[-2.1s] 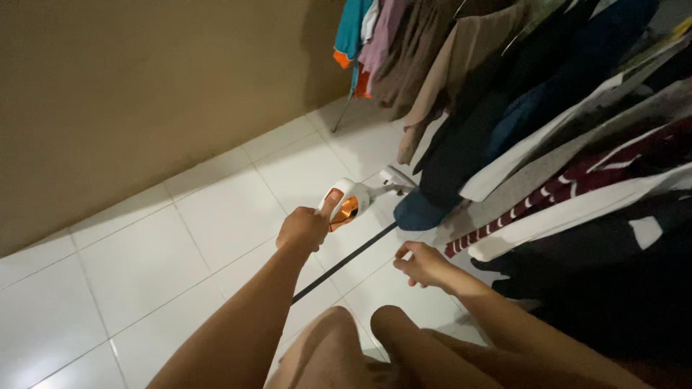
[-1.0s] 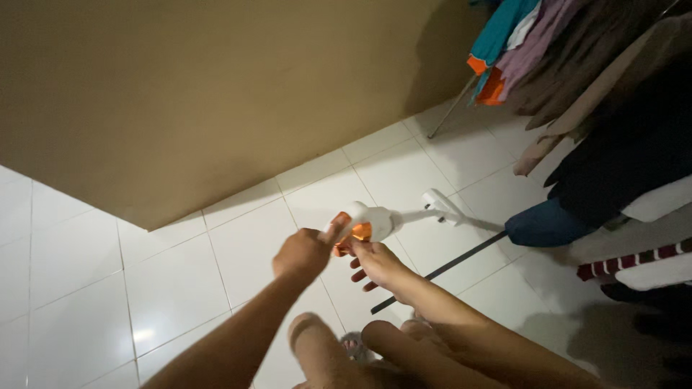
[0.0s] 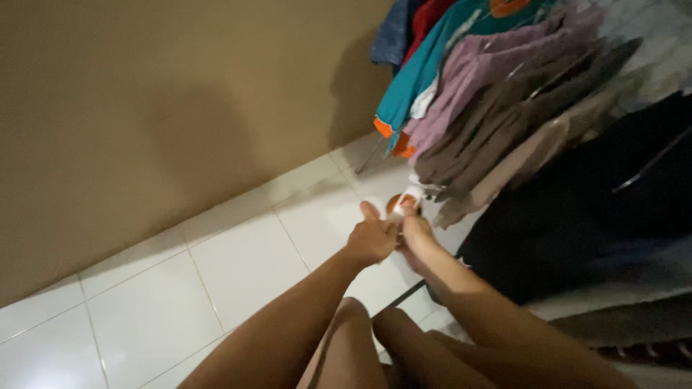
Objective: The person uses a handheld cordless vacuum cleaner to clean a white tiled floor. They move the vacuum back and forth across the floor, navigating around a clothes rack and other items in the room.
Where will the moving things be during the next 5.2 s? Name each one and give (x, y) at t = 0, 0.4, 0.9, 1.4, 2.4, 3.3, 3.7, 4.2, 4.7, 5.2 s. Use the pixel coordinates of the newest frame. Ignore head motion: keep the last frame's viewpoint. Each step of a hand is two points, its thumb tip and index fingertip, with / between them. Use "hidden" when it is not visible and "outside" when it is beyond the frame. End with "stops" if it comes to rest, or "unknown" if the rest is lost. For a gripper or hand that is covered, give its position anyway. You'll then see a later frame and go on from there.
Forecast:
white and orange cordless vacuum cleaner: (409, 199) (440, 192) (402, 234) (427, 207) (429, 210) (444, 232) (422, 287) (445, 313) outside outside
left hand: (395, 225)/(373, 219) (377, 224)/(365, 226) (362, 236)/(353, 243) (359, 226)/(354, 230) (377, 223)/(372, 222) (379, 234)/(376, 238) (366, 260)/(364, 266) (363, 304)/(364, 305) (403, 388)/(403, 384) outside
right hand: (408, 204)/(392, 215) (462, 187)/(436, 205) (424, 246)/(400, 265) (459, 215)/(440, 231) (468, 220)/(447, 243) (487, 243)/(472, 268) (467, 320)/(450, 342) (487, 337)/(469, 360) outside outside

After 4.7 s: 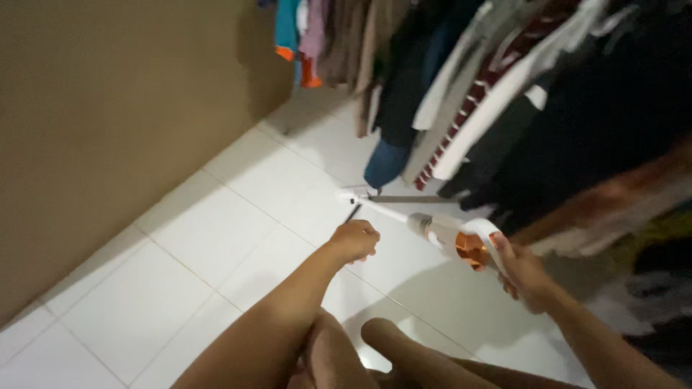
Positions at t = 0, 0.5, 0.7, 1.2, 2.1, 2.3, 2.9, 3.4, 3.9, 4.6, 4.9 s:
white and orange cordless vacuum cleaner: (444, 234) (499, 329) (479, 315) (453, 214) (514, 315) (525, 357) (529, 251) (538, 175) (563, 230) outside (612, 374)
left hand: (377, 237)/(376, 239) (422, 272)/(420, 275) (424, 273)/(422, 277) (391, 234)/(389, 239) (462, 297)/(458, 302) (476, 315)/(473, 320) (501, 275)/(494, 279) (514, 201)/(510, 206) (535, 232)/(536, 236) (567, 344)/(566, 346) (567, 336)/(566, 339)
right hand: (498, 236)/(487, 255) (576, 369)/outside (537, 348)/(520, 369) (479, 215)/(460, 239) (579, 339)/(556, 368) outside (559, 262)/(541, 287) (560, 175)/(544, 200) (597, 236)/(580, 258) outside outside

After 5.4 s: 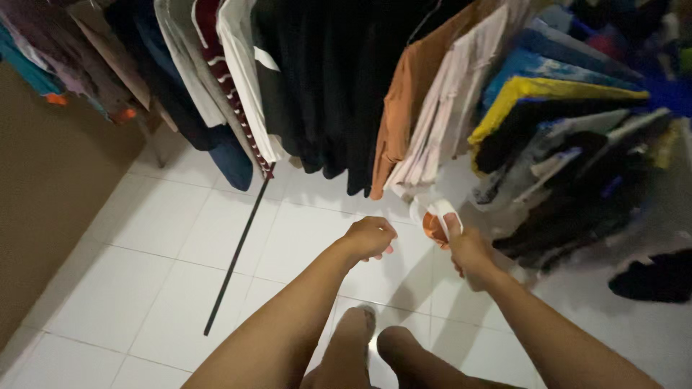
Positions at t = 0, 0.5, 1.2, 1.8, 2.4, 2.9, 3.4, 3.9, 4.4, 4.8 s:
white and orange cordless vacuum cleaner: (428, 211) (429, 161) (467, 227) (493, 335) (467, 249) (484, 155) (501, 170) (536, 290) outside outside
left hand: (389, 233)/(394, 237) (394, 194)/(398, 200) (430, 240)/(434, 242) (457, 307)/(461, 304) (455, 265)/(457, 268) (470, 175)/(472, 179) (470, 187)/(471, 190) (523, 284)/(521, 285) outside outside
right hand: (450, 213)/(449, 246) (449, 156)/(443, 181) (509, 231)/(503, 258) (551, 367)/(531, 378) (497, 255)/(488, 283) (506, 149)/(502, 181) (524, 164)/(517, 196) (598, 301)/(586, 327) outside outside

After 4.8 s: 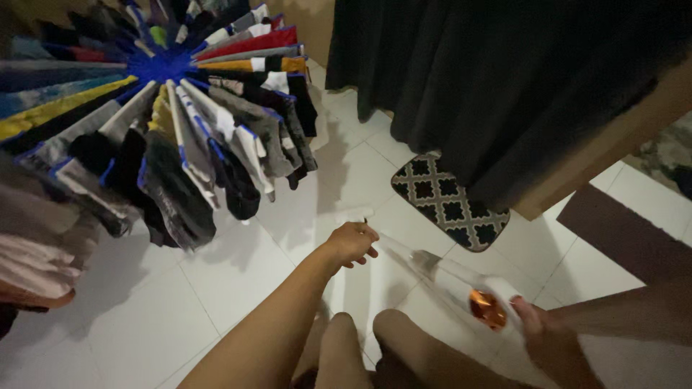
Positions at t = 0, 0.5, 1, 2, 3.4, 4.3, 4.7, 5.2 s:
white and orange cordless vacuum cleaner: (454, 284) (406, 152) (393, 96) (352, 22) outside outside outside outside
left hand: (373, 236)/(377, 239) (378, 144)/(379, 152) (366, 71)/(367, 78) (332, 4)/(333, 13) outside outside outside outside
right hand: (516, 312)/(515, 299) (436, 155)/(429, 177) (415, 91)/(417, 116) (374, 13)/(373, 32) outside outside outside outside

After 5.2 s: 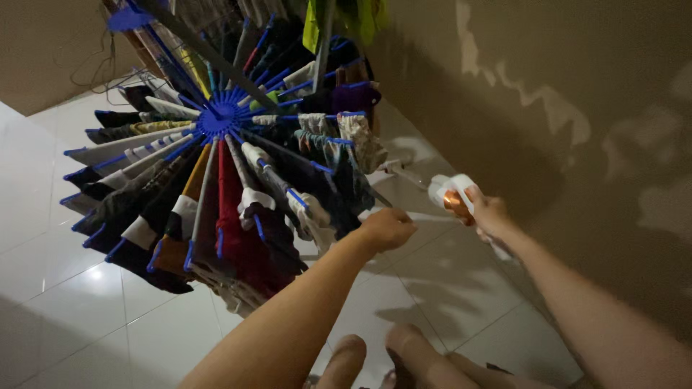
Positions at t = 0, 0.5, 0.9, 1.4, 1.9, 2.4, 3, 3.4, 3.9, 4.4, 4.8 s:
white and orange cordless vacuum cleaner: (442, 191) (480, 230) (448, 186) (534, 236) (485, 222) (450, 251) outside (394, 361) (453, 364) outside outside
left hand: (416, 227)/(408, 224) (411, 230)/(409, 229) (413, 235)/(408, 234) (410, 242)/(410, 242) (409, 253)/(412, 252) (372, 253)/(376, 249) (339, 286)/(347, 281) (297, 317)/(308, 312) (273, 375)/(287, 366) outside outside
right hand: (471, 188)/(463, 209) (532, 241)/(524, 256) (475, 179)/(477, 207) (614, 239)/(614, 264) (526, 224)/(519, 261) (493, 266)/(483, 293) outside outside (482, 387)/outside outside outside

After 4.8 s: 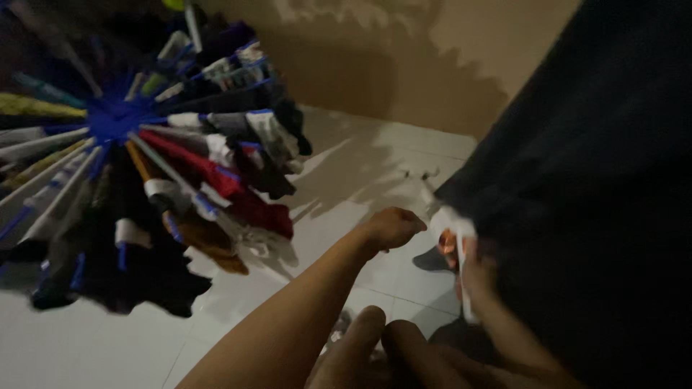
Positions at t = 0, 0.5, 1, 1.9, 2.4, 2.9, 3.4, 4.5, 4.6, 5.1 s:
white and orange cordless vacuum cleaner: (446, 226) (478, 150) (476, 213) outside outside outside outside outside outside outside
left hand: (424, 227)/(423, 227) (410, 229)/(408, 229) (421, 251)/(417, 250) outside outside outside outside outside outside outside
right hand: (472, 236)/(459, 266) (508, 128)/(510, 153) (506, 219)/(503, 247) outside outside outside outside outside outside outside

